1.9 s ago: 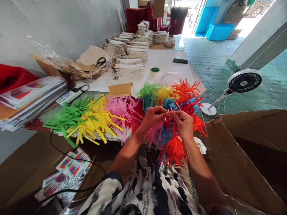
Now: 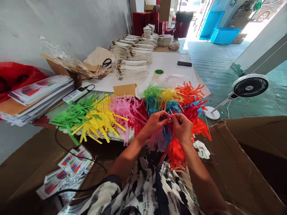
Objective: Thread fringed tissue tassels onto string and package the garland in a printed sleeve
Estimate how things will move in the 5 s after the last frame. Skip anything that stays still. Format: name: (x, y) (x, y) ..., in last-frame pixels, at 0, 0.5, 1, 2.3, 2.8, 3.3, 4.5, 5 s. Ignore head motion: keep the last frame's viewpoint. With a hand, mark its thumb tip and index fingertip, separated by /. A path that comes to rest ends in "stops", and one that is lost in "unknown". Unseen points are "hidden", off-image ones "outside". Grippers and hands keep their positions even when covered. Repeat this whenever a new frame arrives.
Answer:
pink tissue tassel: (156, 137) (155, 133) (155, 132) (157, 131) (158, 130) (159, 128) (159, 130) (158, 132)
left hand: (174, 120)/(170, 119) (166, 111)/(165, 113) (167, 110)/(166, 113) (167, 109)/(165, 114) (162, 107)/(159, 112) (163, 109)/(160, 113) (165, 109)/(162, 112) (170, 113)/(167, 114)
right hand: (172, 115)/(171, 117) (173, 114)/(172, 116) (169, 116)/(168, 118) (169, 116)/(168, 119) (166, 115)/(165, 119) (166, 115)/(164, 119) (165, 114)/(164, 117) (169, 111)/(167, 114)

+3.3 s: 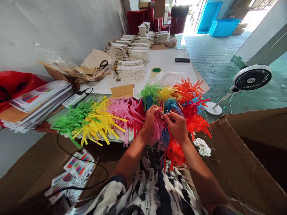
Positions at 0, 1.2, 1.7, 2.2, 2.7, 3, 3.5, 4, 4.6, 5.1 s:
string garland of tissue tassels: (173, 148) (171, 148) (171, 147) (172, 146) (173, 147) (173, 147) (173, 148) (173, 147) (172, 146) (174, 140)
left hand: (161, 109)/(158, 112) (162, 108)/(160, 111) (167, 112)/(165, 113) (163, 107)/(164, 109) (163, 108)/(163, 110) (162, 109)/(162, 112) (163, 110)/(162, 113) (164, 110)/(164, 108) (164, 108)/(162, 110) (171, 114)/(170, 104)
right hand: (163, 114)/(162, 118) (163, 114)/(162, 117) (166, 110)/(165, 113) (167, 109)/(166, 112) (163, 114)/(162, 119) (160, 114)/(162, 120) (161, 114)/(163, 120) (162, 114)/(163, 120) (161, 114)/(162, 115) (171, 104)/(170, 106)

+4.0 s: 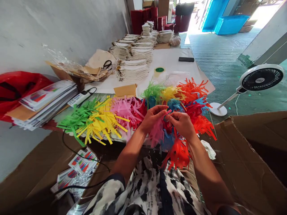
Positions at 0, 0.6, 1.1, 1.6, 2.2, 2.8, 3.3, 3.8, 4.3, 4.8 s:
string garland of tissue tassels: (176, 149) (175, 148) (178, 142) (192, 125) (190, 125) (189, 125) (188, 126) (188, 125) (187, 130) (188, 131)
pink tissue tassel: (157, 131) (157, 133) (157, 132) (179, 118) (179, 118) (178, 116) (178, 118) (176, 118) (182, 117) (179, 121)
yellow tissue tassel: hidden hidden hidden hidden (168, 94) (169, 93) (165, 90) (153, 98) (162, 103) (170, 115)
left hand: (167, 111)/(168, 109) (167, 108)/(165, 110) (175, 115)/(173, 105) (176, 108)/(173, 122) (165, 112)/(166, 112) (160, 102)/(159, 102) (143, 75)/(138, 83) (140, 68)/(133, 73) (188, 105)/(185, 105) (188, 99)/(183, 99)
right hand: (165, 114)/(166, 121) (164, 114)/(165, 116) (174, 105)/(174, 107) (211, 85)/(210, 89) (211, 91)/(209, 95) (205, 92)/(205, 97) (206, 93)/(204, 97) (204, 91)/(202, 96) (199, 94)/(197, 99) (189, 97)/(187, 100)

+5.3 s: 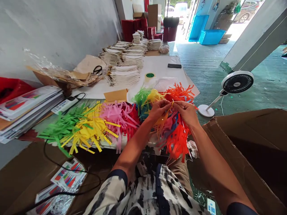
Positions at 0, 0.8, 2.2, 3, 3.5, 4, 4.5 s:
string garland of tissue tassels: (176, 136) (176, 138) (175, 141) (175, 141) (175, 140) (174, 137) (170, 135)
yellow tissue tassel: (161, 121) (160, 122) (156, 127) (157, 125) (159, 123) (158, 129) (156, 130)
left hand: (174, 104)/(171, 106) (171, 105)/(169, 107) (167, 108)/(166, 108) (170, 108)/(168, 106) (165, 103)/(165, 104) (172, 116)/(171, 117) (142, 110)/(139, 107)
right hand: (172, 104)/(171, 104) (171, 106)/(169, 108) (165, 109)/(167, 113) (166, 108)/(167, 112) (166, 109)/(167, 110) (171, 106)/(171, 107) (170, 105)/(170, 108)

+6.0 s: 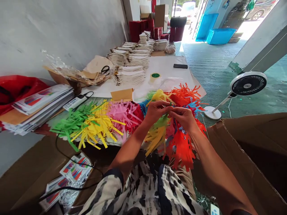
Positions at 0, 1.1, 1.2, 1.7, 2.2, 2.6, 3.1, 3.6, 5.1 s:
string garland of tissue tassels: (178, 143) (176, 145) (176, 145) (176, 145) (175, 143) (174, 140) (166, 143) (160, 148) (175, 166)
pink tissue tassel: (170, 130) (170, 131) (170, 131) (169, 132) (169, 130) hidden hidden hidden (168, 154)
yellow tissue tassel: (156, 138) (156, 137) (156, 137) (155, 138) (154, 138) (160, 138) (152, 141) (148, 142) (159, 148)
green tissue tassel: (161, 122) (160, 120) (159, 121) (159, 124) (157, 127) (156, 127) (171, 118) (175, 131) (164, 137)
left hand: (176, 108)/(172, 107) (167, 104)/(165, 105) (167, 104)/(166, 105) (170, 111)/(168, 110) (168, 105)/(166, 108) (172, 107)/(168, 102) (181, 129)/(177, 126) (175, 145)/(170, 141) (180, 118)/(176, 116)
right hand: (168, 112)/(167, 112) (171, 110)/(170, 111) (170, 111)/(170, 113) (168, 112)/(169, 115) (168, 110)/(167, 110) (172, 109)/(172, 111) (178, 109)/(177, 110) (188, 123)/(186, 126) (177, 121)/(175, 125)

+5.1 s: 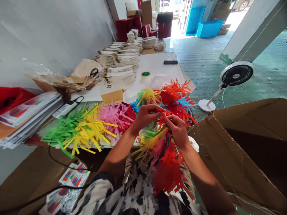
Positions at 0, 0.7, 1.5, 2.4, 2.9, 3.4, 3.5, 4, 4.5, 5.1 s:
string garland of tissue tassels: (165, 161) (165, 158) (164, 158) (165, 154) (165, 154) (165, 153) (165, 152) (169, 148) (170, 147) (172, 148)
pink tissue tassel: (158, 150) (157, 148) (156, 149) (158, 148) (158, 147) (158, 147) (158, 146) (161, 147) (164, 148) (166, 148)
yellow tissue tassel: (149, 146) (150, 143) (150, 143) (150, 143) (150, 142) (151, 141) (151, 140) (151, 143) (153, 144) (154, 143)
green tissue tassel: (150, 134) (151, 134) (151, 135) (152, 134) (152, 134) (153, 134) (153, 134) (156, 135) (159, 134) (154, 134)
red tissue tassel: (162, 118) (162, 118) (160, 117) (162, 120) (163, 120) (164, 121) (164, 120) (167, 118) (169, 122) (169, 121)
light blue tissue tassel: (185, 103) (185, 103) (185, 103) (185, 103) (185, 103) (185, 103) (185, 103) (185, 103) (184, 103) (177, 92)
left hand: (167, 114)/(164, 113) (172, 111)/(169, 111) (165, 111)/(164, 114) (166, 112)/(164, 112) (168, 110)/(168, 111) (169, 107)/(166, 109) (169, 106)/(166, 109) (177, 119)/(175, 118) (172, 104)/(173, 104) (170, 90)/(170, 90)
right hand: (164, 117)/(164, 122) (165, 115)/(164, 116) (163, 117)/(163, 119) (168, 115)/(167, 118) (168, 114)/(168, 118) (169, 114)/(168, 119) (170, 114)/(168, 117) (178, 112)/(177, 116) (182, 115)/(180, 119) (184, 114)/(183, 119)

